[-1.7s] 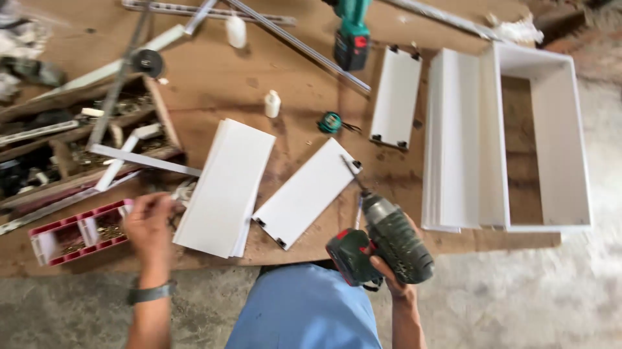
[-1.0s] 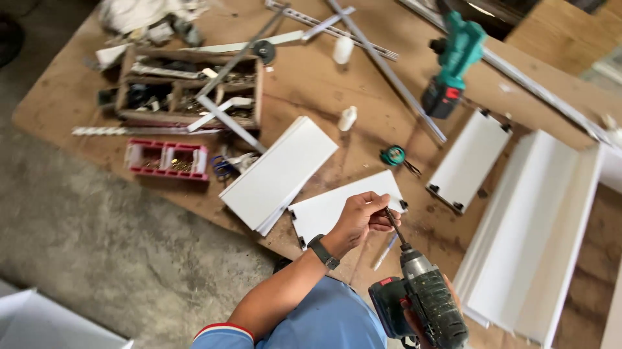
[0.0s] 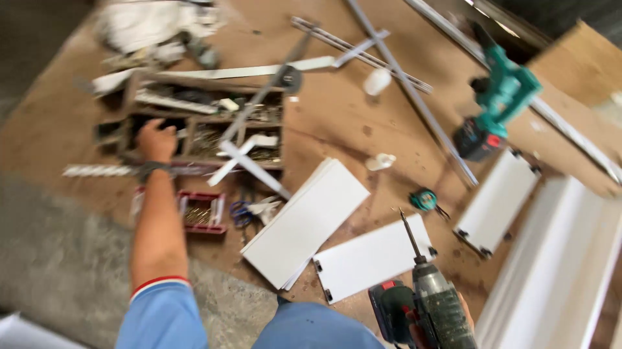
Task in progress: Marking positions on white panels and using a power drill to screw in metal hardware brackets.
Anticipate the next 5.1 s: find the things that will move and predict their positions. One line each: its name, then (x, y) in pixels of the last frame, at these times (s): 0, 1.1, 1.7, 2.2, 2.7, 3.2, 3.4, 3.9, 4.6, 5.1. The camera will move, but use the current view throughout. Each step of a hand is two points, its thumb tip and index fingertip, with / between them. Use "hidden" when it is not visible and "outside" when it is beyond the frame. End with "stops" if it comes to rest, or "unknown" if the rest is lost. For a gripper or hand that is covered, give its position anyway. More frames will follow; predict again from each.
dark cordless drill: (428, 308) outside (464, 340) (459, 338) (451, 323) (443, 273) (439, 266) (437, 255) (427, 244) (428, 242)
white panel with black brackets: (373, 258) (365, 242) (349, 243) stops
small black bracket: hidden (406, 200) (394, 202) stops
small brass screw: (400, 211) (470, 247) (458, 243) (449, 242) (436, 235) (415, 204) (411, 204) hidden hidden hidden
left hand: (172, 128)/(161, 122) (397, 204)/(400, 198) (385, 206)/(385, 200) (387, 206)/(388, 202) (383, 207)/(394, 202) (386, 208)/(389, 207) (388, 209)/(391, 206) (387, 209)/(391, 206) stops
right hand: outside/(431, 320) outside/(499, 340) (447, 341)/(486, 330) (442, 340)/(480, 326) (440, 328)/(474, 307) (431, 264)/(449, 246) (428, 251)/(439, 243) (423, 241)/(431, 234) (420, 237)/(430, 226) (421, 236)/(431, 221)

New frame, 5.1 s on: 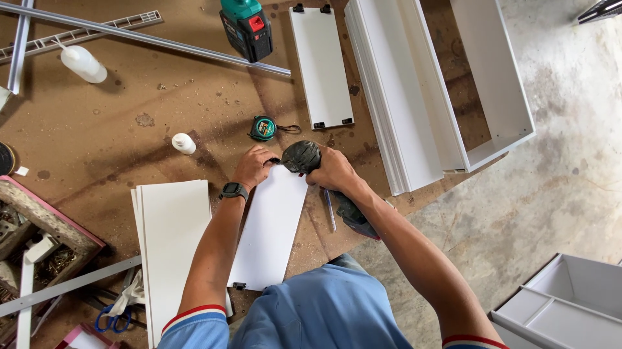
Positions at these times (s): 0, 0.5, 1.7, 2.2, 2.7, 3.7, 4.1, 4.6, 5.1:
dark cordless drill: (321, 178) (320, 176) (325, 162) (397, 168) (383, 186) (340, 243) (359, 251) (374, 243) (372, 198)
white panel with black brackets: (270, 227) (270, 226) (277, 221) (270, 209) stops
small black bracket: (275, 161) (274, 160) (277, 157) (271, 144) stops
small brass screw: hidden hidden hidden hidden hidden hidden hidden (278, 200) (279, 165)
left hand: (272, 162)/(277, 157) (274, 163)/(276, 157) (276, 157)/(278, 152) (159, 254)/(147, 247) outside (71, 339)/(60, 338) (91, 324)/(98, 317) (263, 195)/(275, 199) (281, 158)/(282, 166)
right hand: (311, 181)/(310, 156) (309, 178)/(314, 158) (325, 175)/(322, 153) (393, 172)/(385, 172) unknown

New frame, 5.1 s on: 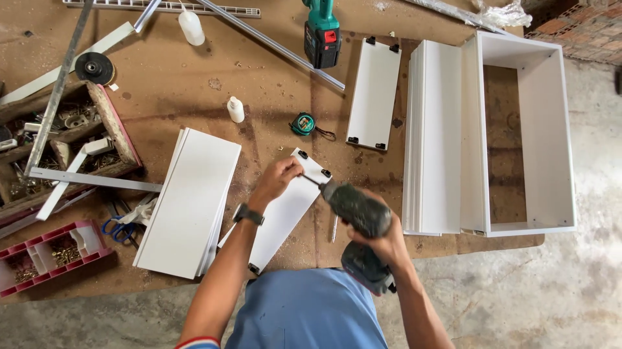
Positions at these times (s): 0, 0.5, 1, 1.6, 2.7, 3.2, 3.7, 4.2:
dark cordless drill: (363, 225) (333, 159) (328, 155) (328, 153) (325, 152) (356, 167) (384, 197) (383, 196)
white panel with black brackets: (282, 211) (294, 207) (295, 208) (295, 212) (293, 212) (282, 209) (281, 197) (263, 201)
blue pen: (334, 229) (334, 229) (334, 229) (334, 229) (334, 229) (334, 229) (334, 229) (337, 207)
small black bracket: (302, 154) (305, 156) (303, 156) (302, 155) hidden (317, 146) stops
left hand: (301, 167)/(300, 174) (297, 155)/(308, 151) (300, 157)/(306, 152) (302, 159)/(304, 153) (298, 157)/(305, 152) (292, 172)/(289, 145) (295, 237)/(255, 195) (250, 253)/(231, 262)
right hand: (348, 238)/(360, 195) (326, 168)/(332, 150) (324, 167)/(329, 147) (325, 166)/(329, 152) (325, 167)/(328, 151) (348, 181)/(349, 138) (361, 199)/(371, 162) (324, 216)/(338, 204)

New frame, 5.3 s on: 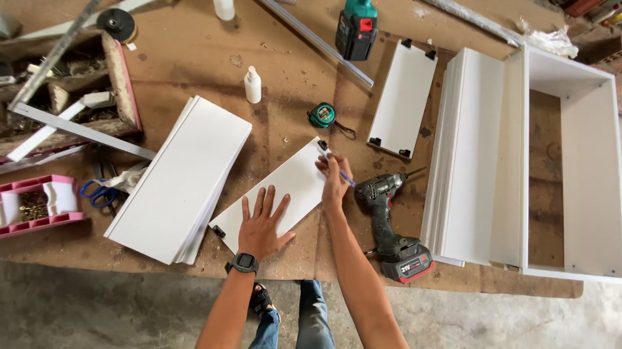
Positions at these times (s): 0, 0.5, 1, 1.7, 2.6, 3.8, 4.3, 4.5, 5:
blue pen: (340, 171) (338, 162) (339, 162) (354, 199) (354, 191) (351, 189) (243, 236) stops
left hand: (294, 234)/(288, 195) (294, 231)/(287, 192) (295, 234)/(288, 194) (295, 235)/(287, 198) (296, 231)/(288, 192) (285, 229)/(275, 196) (255, 260)/(209, 239) stops
right hand: (334, 159)/(331, 158) (331, 150)/(330, 153) (330, 149)/(329, 153) (348, 181)/(345, 182) (348, 174)/(346, 177) (346, 175)/(343, 177) (227, 234)/(228, 233) (234, 228)/(233, 229) (228, 231)/(230, 231)

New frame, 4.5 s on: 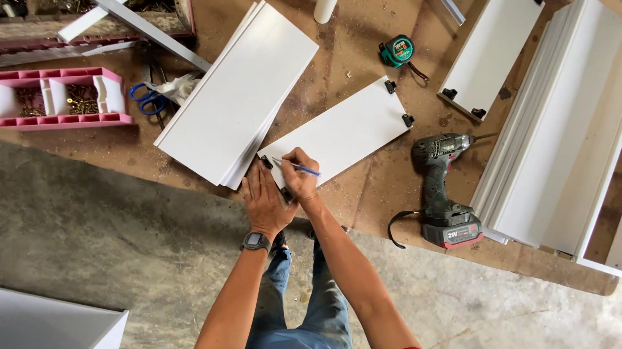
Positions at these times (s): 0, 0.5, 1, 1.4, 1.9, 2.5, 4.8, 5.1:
white panel with black brackets: (337, 135) (337, 135) (337, 135) (337, 135) (337, 135) (337, 135) (466, 41) (504, 50)
blue pen: (299, 168) (297, 171) (317, 168) (316, 186) (317, 186) (320, 187) (383, 179) (383, 179)
right hand: (289, 160)/(287, 161) (283, 162)/(284, 162) (301, 163)/(299, 165) (305, 187)/(305, 189) (304, 190)/(306, 189) (304, 190)/(309, 191) (478, 76)/(482, 74) (503, 91)/(527, 85)

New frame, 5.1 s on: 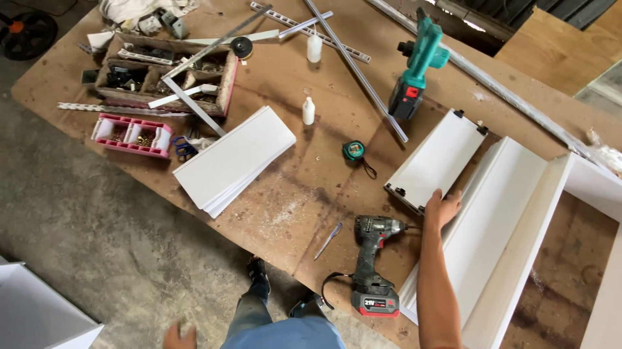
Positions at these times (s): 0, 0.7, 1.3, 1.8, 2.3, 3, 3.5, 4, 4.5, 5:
dark cordless drill: (370, 262) (366, 259) (357, 300) (316, 284) (272, 267) (186, 231) (146, 207) (190, 214) (241, 225) (263, 235)
plain white panel: (235, 157) (237, 160) (309, 219) (287, 192) stops
small brass screw: hidden hidden hidden hidden hidden hidden (153, 142) (163, 147) (250, 153) (281, 168)
right hand: (437, 193)/(459, 193) (358, 253)/(391, 241) (364, 291)/(393, 275) unknown

